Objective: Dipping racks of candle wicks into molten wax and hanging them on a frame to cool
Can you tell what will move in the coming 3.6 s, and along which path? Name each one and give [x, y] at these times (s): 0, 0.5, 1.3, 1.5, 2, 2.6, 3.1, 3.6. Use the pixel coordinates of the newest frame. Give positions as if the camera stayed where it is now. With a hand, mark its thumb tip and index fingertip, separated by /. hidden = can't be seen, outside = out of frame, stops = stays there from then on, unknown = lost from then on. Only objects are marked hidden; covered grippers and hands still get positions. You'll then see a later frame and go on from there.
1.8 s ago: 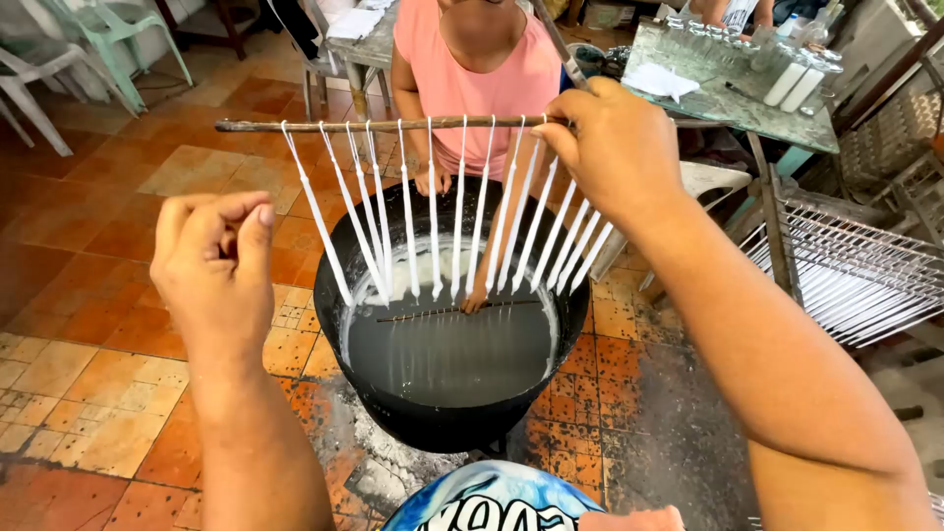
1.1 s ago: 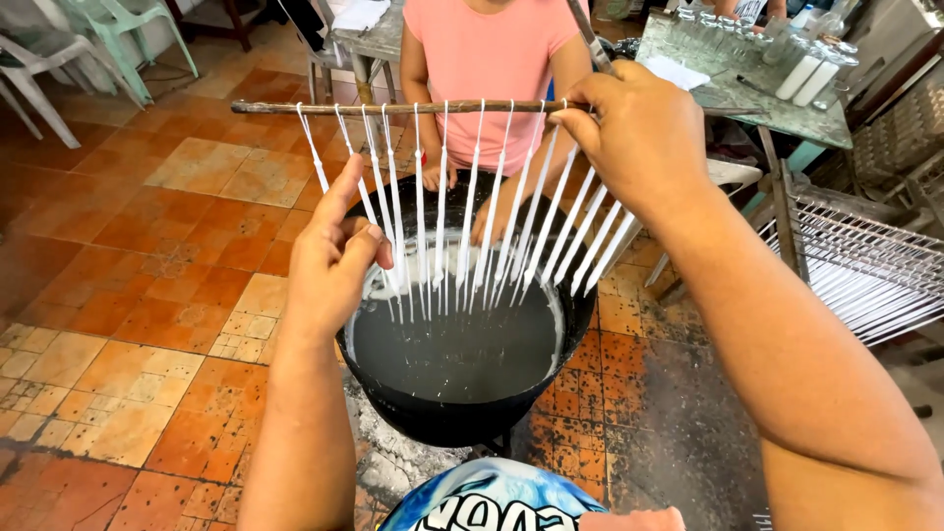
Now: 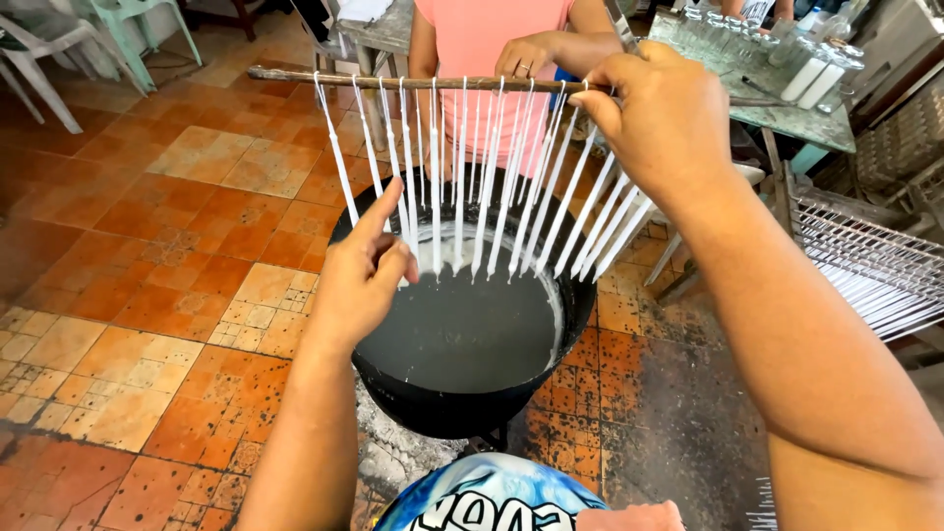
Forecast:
wooden rod of thick white candles: [499, 84] [495, 90] [479, 119] [478, 149] [469, 181] [483, 302] [468, 334] [475, 309]
wax-coated metal ladle: [621, 25] [621, 30] [595, 95] [589, 109] [588, 171] [588, 222] [665, 335] [701, 341]
left hand: [400, 248]/[397, 180] [402, 251]/[399, 194] [371, 193]/[373, 177] [415, 165]/[423, 112] [428, 189]/[427, 165] [434, 319]/[433, 315] [440, 335]/[439, 334] [429, 311]/[428, 308]
right hand: [578, 97]/[595, 81] [574, 101]/[591, 86] [558, 129]/[581, 119] [549, 155]/[565, 141] [535, 186]/[552, 178] [575, 304]/[581, 290] [641, 415]/[656, 388] [697, 426]/[698, 390]

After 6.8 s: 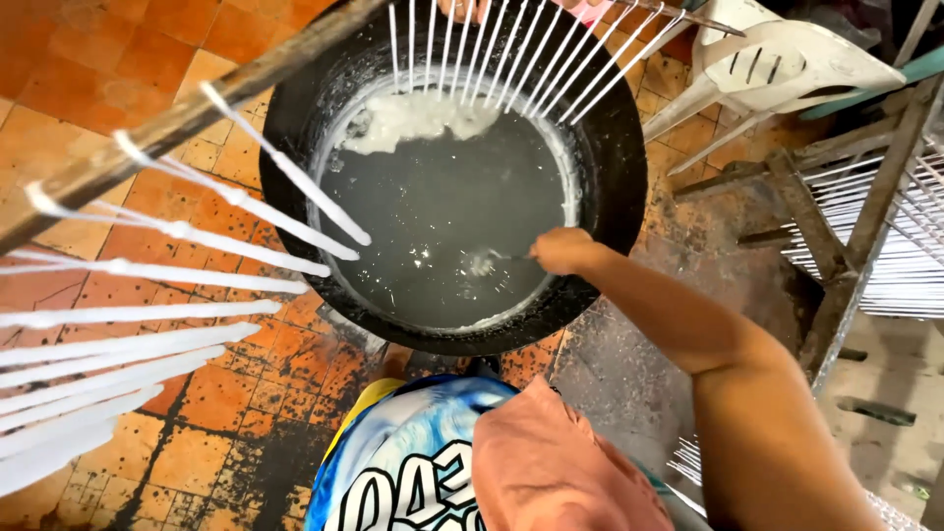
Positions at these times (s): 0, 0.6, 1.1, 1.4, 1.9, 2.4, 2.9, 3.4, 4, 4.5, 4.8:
wooden rod of thick white candles: hidden hidden [147, 81] outside outside outside hidden outside outside outside outside
wax-coated metal ladle: [513, 258] [512, 252] [402, 246] [418, 201] [495, 321] [496, 334] [532, 373] outside outside outside outside
right hand: [538, 258]/[539, 261] [555, 255]/[546, 258] [423, 252]/[404, 245] [452, 237]/[445, 224] [484, 442]/[507, 413] [511, 406]/[517, 382] [529, 450]/[523, 424] outside/[895, 527] outside outside outside

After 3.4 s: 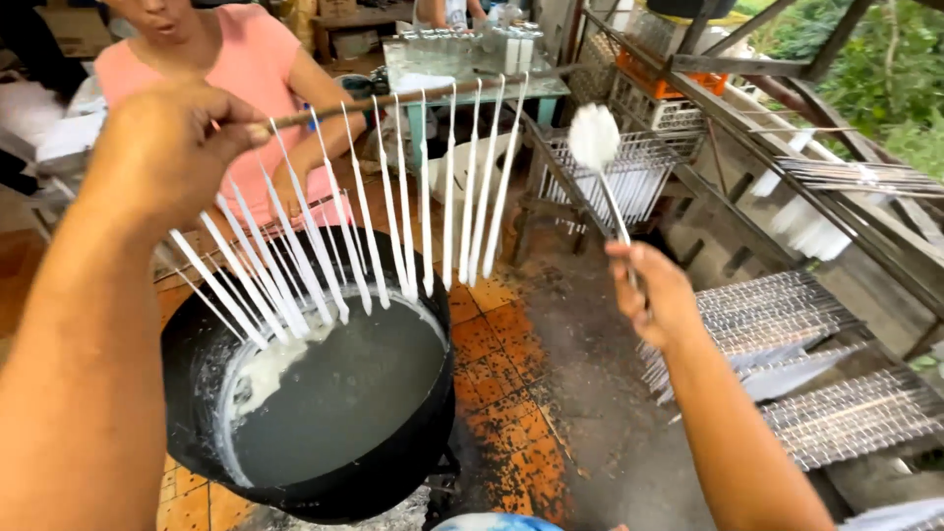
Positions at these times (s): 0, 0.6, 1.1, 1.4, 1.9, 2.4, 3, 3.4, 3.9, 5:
wooden rod of thick white candles: [317, 114] [513, 179] [658, 151] [731, 160] [820, 188] [834, 200] [790, 183] [780, 185] [808, 195] [815, 225]
wax-coated metal ladle: [609, 195] [729, 123] [936, 158] outside outside outside outside outside outside outside
left hand: [258, 131]/[259, 129] [471, 182]/[467, 180] [692, 151]/[701, 116] [780, 168]/[788, 164] [873, 205]/[883, 191] [917, 221]/[928, 194] unknown
right hand: [635, 250]/[611, 251] [770, 145]/[755, 212] outside outside outside outside outside outside outside outside

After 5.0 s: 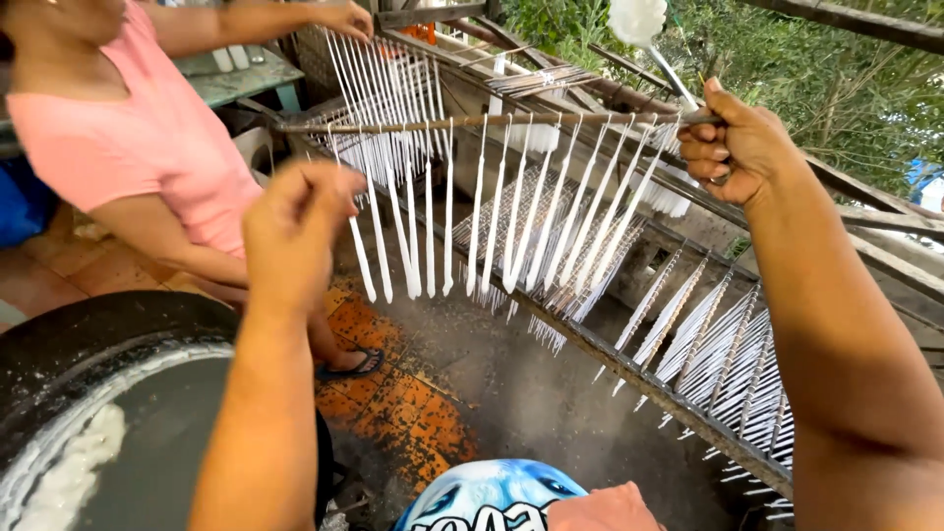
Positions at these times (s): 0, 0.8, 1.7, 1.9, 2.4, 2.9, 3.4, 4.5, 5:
wooden rod of thick white candles: [487, 119] [506, 139] [549, 252] [583, 312] [725, 356] [756, 249] [717, 177] [638, 253] [627, 272]
wax-coated metal ladle: [667, 69] [715, 97] [763, 245] [805, 290] outside outside outside outside outside
left hand: [349, 178]/[353, 186] [222, 340]/[229, 336] [340, 258]/[355, 246] [492, 304]/[504, 274] [637, 352]/[637, 339] [689, 261]/[677, 252] [669, 196]/[661, 197] [616, 276]/[605, 276] [609, 299]/[601, 302]
right hand: [702, 85]/[714, 125] [744, 100]/[752, 140] [805, 276]/[798, 331] [853, 337]/[835, 380] outside outside outside outside outside

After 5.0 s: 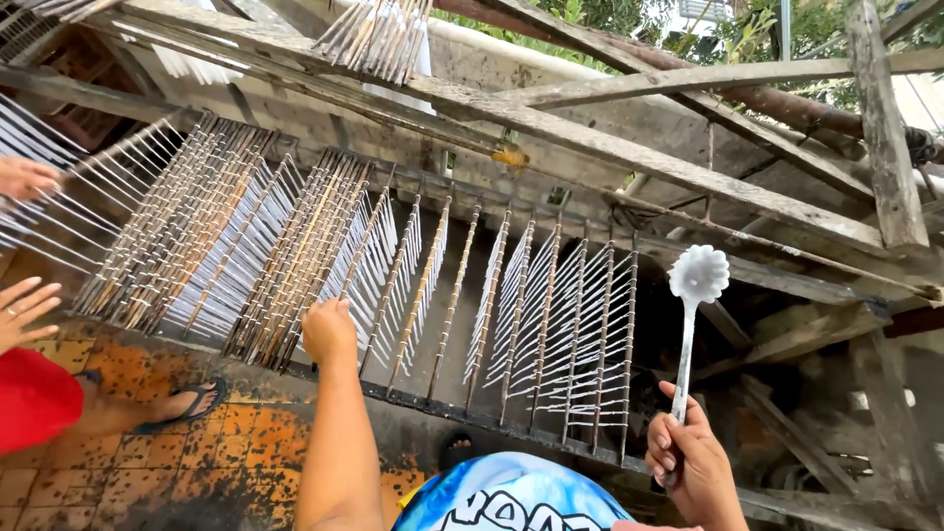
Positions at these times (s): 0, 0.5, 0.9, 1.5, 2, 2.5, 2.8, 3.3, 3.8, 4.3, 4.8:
wooden rod of thick white candles: [358, 254] [354, 265] [358, 262] [356, 264] [357, 265] [353, 264] [349, 264] [350, 262] [349, 262] [348, 262] [338, 271]
wax-coated metal ladle: [687, 351] [676, 337] [673, 342] [669, 347] [665, 348] [665, 349] [665, 348] [659, 346] [660, 345] [657, 345] [653, 341]
left hand: [344, 301]/[341, 303] [342, 305]/[338, 306] [342, 306]/[338, 307] [342, 307]/[341, 309] [341, 309]/[337, 308] [339, 309]/[337, 309] [338, 308]/[332, 304] [337, 308]/[332, 305] [335, 308]/[330, 304] [335, 310]/[328, 304] [235, 353]/[226, 353]
right hand: [666, 420]/[661, 388] [660, 409]/[654, 378] [659, 413]/[653, 382] [657, 418]/[650, 386] [655, 417]/[647, 387] [654, 419]/[646, 388] [654, 417]/[646, 388] [650, 417]/[642, 386] stops

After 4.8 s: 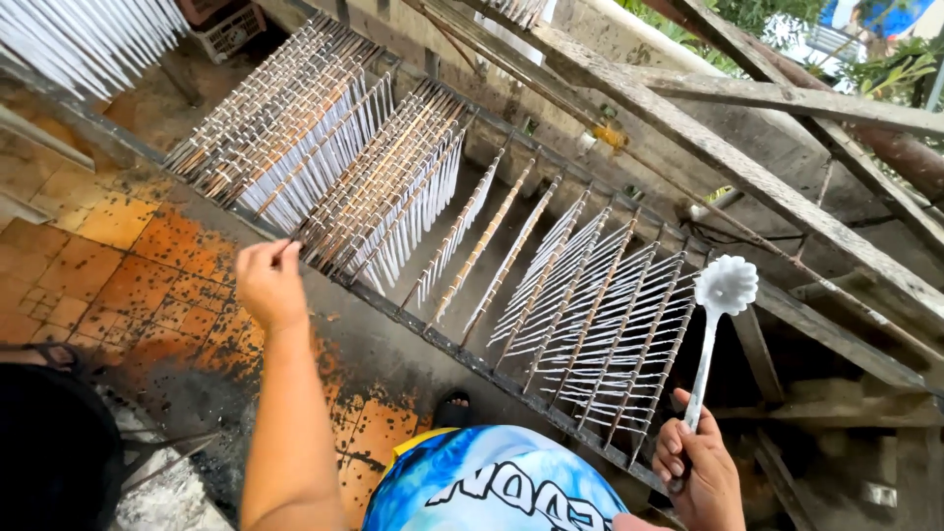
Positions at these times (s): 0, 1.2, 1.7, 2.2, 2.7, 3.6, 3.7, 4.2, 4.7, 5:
wax-coated metal ladle: [706, 354] [741, 388] [765, 435] [775, 479] [824, 516] outside outside outside outside outside
wooden rod of thin white candles: [456, 221] [456, 221] [456, 221] [456, 221] [456, 221] [475, 47] [492, 72] [820, 306] [899, 386] [915, 375]
left hand: [295, 243]/[288, 241] [347, 273]/[352, 269] [285, 174]/[290, 179] [363, 237]/[364, 240] [410, 280]/[412, 279] [316, 151]/[327, 139] [344, 165]/[353, 151] [660, 409]/[660, 404] [784, 462]/[777, 441] [815, 458]/[803, 434]
right hand: [678, 424]/[675, 391] [661, 429]/[686, 408] [681, 477]/[710, 455] [678, 501]/[710, 486] outside/[754, 521] outside outside outside outside outside

